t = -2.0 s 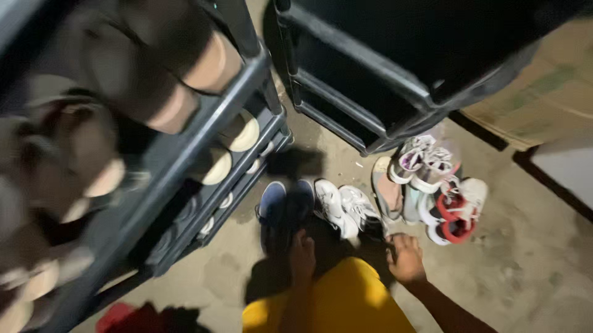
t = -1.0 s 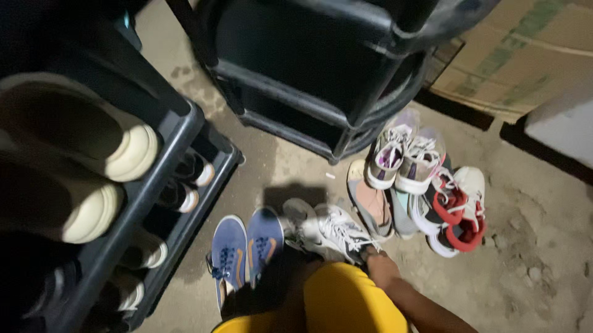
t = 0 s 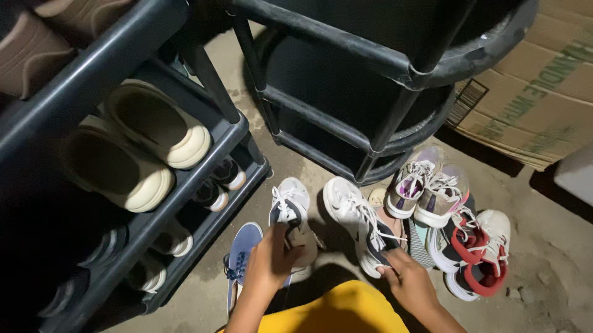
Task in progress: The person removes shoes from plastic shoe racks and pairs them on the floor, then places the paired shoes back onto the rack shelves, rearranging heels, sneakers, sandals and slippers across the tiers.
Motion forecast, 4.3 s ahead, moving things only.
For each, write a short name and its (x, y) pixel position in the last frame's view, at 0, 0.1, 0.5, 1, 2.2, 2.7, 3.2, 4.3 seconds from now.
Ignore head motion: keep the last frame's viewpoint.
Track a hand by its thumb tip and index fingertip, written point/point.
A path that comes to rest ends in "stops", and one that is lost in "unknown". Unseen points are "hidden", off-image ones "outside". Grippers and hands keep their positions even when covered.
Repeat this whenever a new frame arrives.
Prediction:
white sneaker with dark collar: (291, 218) (296, 212) (290, 192) (273, 100) outside outside outside hidden
white sneaker with dark collar: (359, 225) (360, 221) (349, 206) (357, 147) outside outside outside hidden
left hand: (302, 248)/(289, 227) (298, 250)/(287, 232) (284, 256)/(274, 236) (282, 190)/(263, 172) (317, 13)/outside outside outside (367, 247)/(363, 242)
right hand: (382, 268)/(385, 255) (382, 267)/(384, 256) (385, 267)/(382, 252) (372, 238)/(382, 236) outside (449, 5)/outside (439, 4)/outside (423, 253)/(426, 236)

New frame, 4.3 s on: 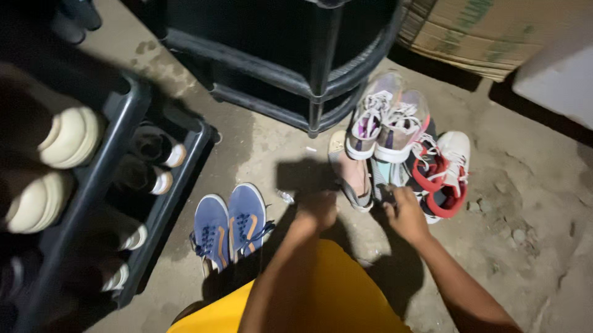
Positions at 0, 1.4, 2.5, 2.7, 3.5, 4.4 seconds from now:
gray and purple running shoe: (372, 117) (372, 117) (382, 126) (347, 169) (274, 203) (266, 246)
gray and purple running shoe: (403, 127) (407, 117) (408, 141) (377, 192) (317, 184) (319, 198)
left hand: (334, 205)/(330, 200) (337, 209)/(329, 204) (327, 196)/(322, 198) (313, 191)/(310, 190) (292, 231)/(289, 231) (247, 258)/(241, 260)
right hand: (387, 203)/(389, 186) (371, 158)/(376, 138) (410, 161)/(409, 145) (405, 220)/(390, 204) (353, 225)/(336, 212) (307, 224)/(299, 218)

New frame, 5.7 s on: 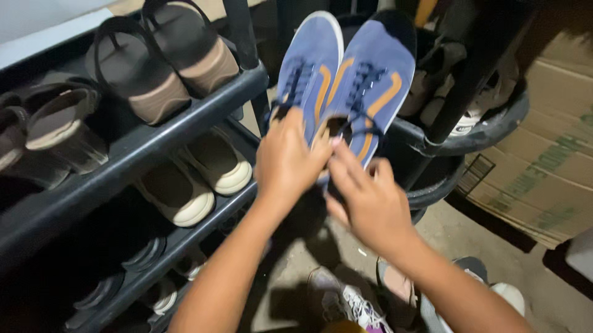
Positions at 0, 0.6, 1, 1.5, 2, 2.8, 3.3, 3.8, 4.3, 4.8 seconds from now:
gray and purple running shoe: (328, 294) (328, 294) (328, 294) (328, 294) (328, 294) (328, 294) (328, 294) (328, 294) (325, 277) (305, 222)
gray and purple running shoe: (363, 313) (363, 313) (363, 313) (363, 313) (363, 313) (363, 313) (363, 313) (363, 261) (366, 259) (367, 200)
blue sneaker with orange stripe: (308, 79) (316, 53) (305, 66) (324, 58) (325, 56) (324, 56) hidden hidden hidden hidden
blue sneaker with orange stripe: (369, 93) (351, 78) (343, 84) (359, 72) (365, 67) (354, 66) stops
left hand: (331, 139)/(303, 124) (327, 76)/(321, 72) (309, 105)/(301, 75) (317, 76)/(318, 45) (318, 83)/(307, 66) (315, 144)/(313, 120) (321, 271)/(324, 261) (317, 308)/(322, 304) (308, 301)/(326, 292) (314, 265)/(306, 240)
right hand: (332, 201)/(331, 160) (338, 112)/(347, 81) (323, 112)/(347, 69) (332, 99)/(355, 64) (345, 99)/(346, 86) (324, 154)/(324, 136) (378, 271)/(377, 257) (379, 332)/(372, 318) (378, 318)/(371, 308) (376, 284)/(371, 274)

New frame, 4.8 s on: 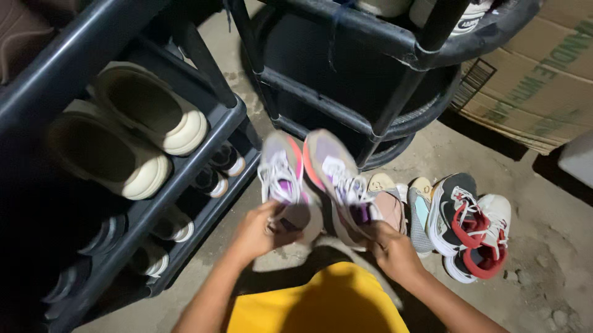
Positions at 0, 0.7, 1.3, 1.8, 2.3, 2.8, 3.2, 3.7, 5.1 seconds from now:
gray and purple running shoe: (287, 185) (293, 120) (286, 190) (298, 159) (313, 140) (319, 128) (317, 120) (302, 107) (297, 91)
gray and purple running shoe: (341, 185) (349, 166) (335, 198) (332, 163) (326, 137) (323, 123) (317, 117) (308, 104) (325, 102)
left hand: (299, 238)/(288, 210) (308, 177)/(293, 152) (294, 234)/(288, 210) (293, 194)/(301, 181) (304, 155)/(308, 147) (308, 139)/(313, 127) (310, 124)/(307, 117) (304, 135)/(294, 114) (303, 135)/(304, 105)
right hand: (371, 243)/(366, 232) (352, 206)/(354, 192) (374, 255)/(368, 240) (334, 207)/(333, 196) (327, 158)/(332, 139) (332, 152)/(341, 136) (328, 143)/(334, 126) (319, 117)/(327, 108) (331, 111)/(338, 117)

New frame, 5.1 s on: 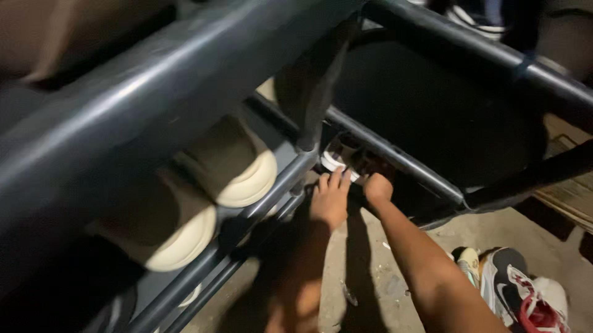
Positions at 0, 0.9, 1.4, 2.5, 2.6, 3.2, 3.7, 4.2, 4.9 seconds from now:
gray and purple running shoe: (339, 154) (343, 148) (339, 154) (345, 170) stops
gray and purple running shoe: (365, 168) (361, 172) (358, 171) (369, 186) stops
black-toed sneaker with red collar: (511, 291) (511, 291) (511, 291) (511, 291) (511, 291) (517, 324) (505, 313) outside (385, 298)
white-toed sneaker with red collar: (550, 303) (550, 303) (550, 303) (550, 303) (550, 303) outside outside outside outside
left hand: (340, 208)/(347, 174) (340, 168)/(341, 163) (335, 186)/(334, 159) (364, 297)/(376, 280) (382, 308)/(394, 296) outside outside outside outside/(343, 314)
right hand: (365, 175)/(371, 182) (361, 180)/(370, 168) (361, 177)/(367, 167) outside/(420, 317) outside outside outside outside outside

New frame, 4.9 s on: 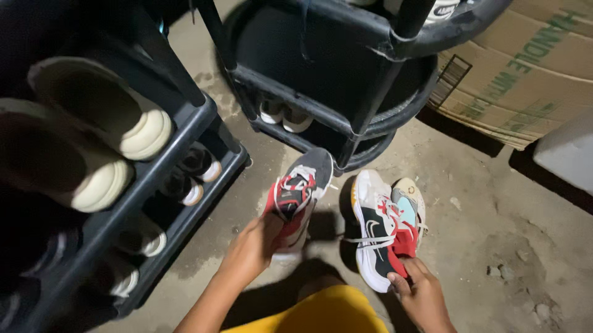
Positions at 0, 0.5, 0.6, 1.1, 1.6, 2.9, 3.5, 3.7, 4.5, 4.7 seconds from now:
black-toed sneaker with red collar: (298, 199) (315, 154) (319, 152) (327, 147) (324, 144) (310, 135) (303, 130) (306, 123) (296, 120) (296, 120)
white-toed sneaker with red collar: (381, 229) (396, 187) (394, 177) (362, 153) (357, 160) (337, 139) stops
left hand: (277, 242)/(276, 224) (310, 172)/(307, 159) (320, 165)/(314, 151) (326, 149)/(325, 146) (318, 148)/(318, 147) (304, 219)/(298, 209) (275, 208)/(274, 193) (274, 203)/(271, 199) (281, 217)/(282, 213) (282, 218)/(285, 214)
right hand: (393, 274)/(398, 262) (399, 218)/(409, 203) (396, 201)/(406, 186) (357, 154)/(361, 142) (365, 156)/(363, 150) (324, 207)/(326, 181) (291, 167)/(291, 147) (286, 147)/(285, 126) (281, 141)/(282, 112) (304, 196)/(304, 175)

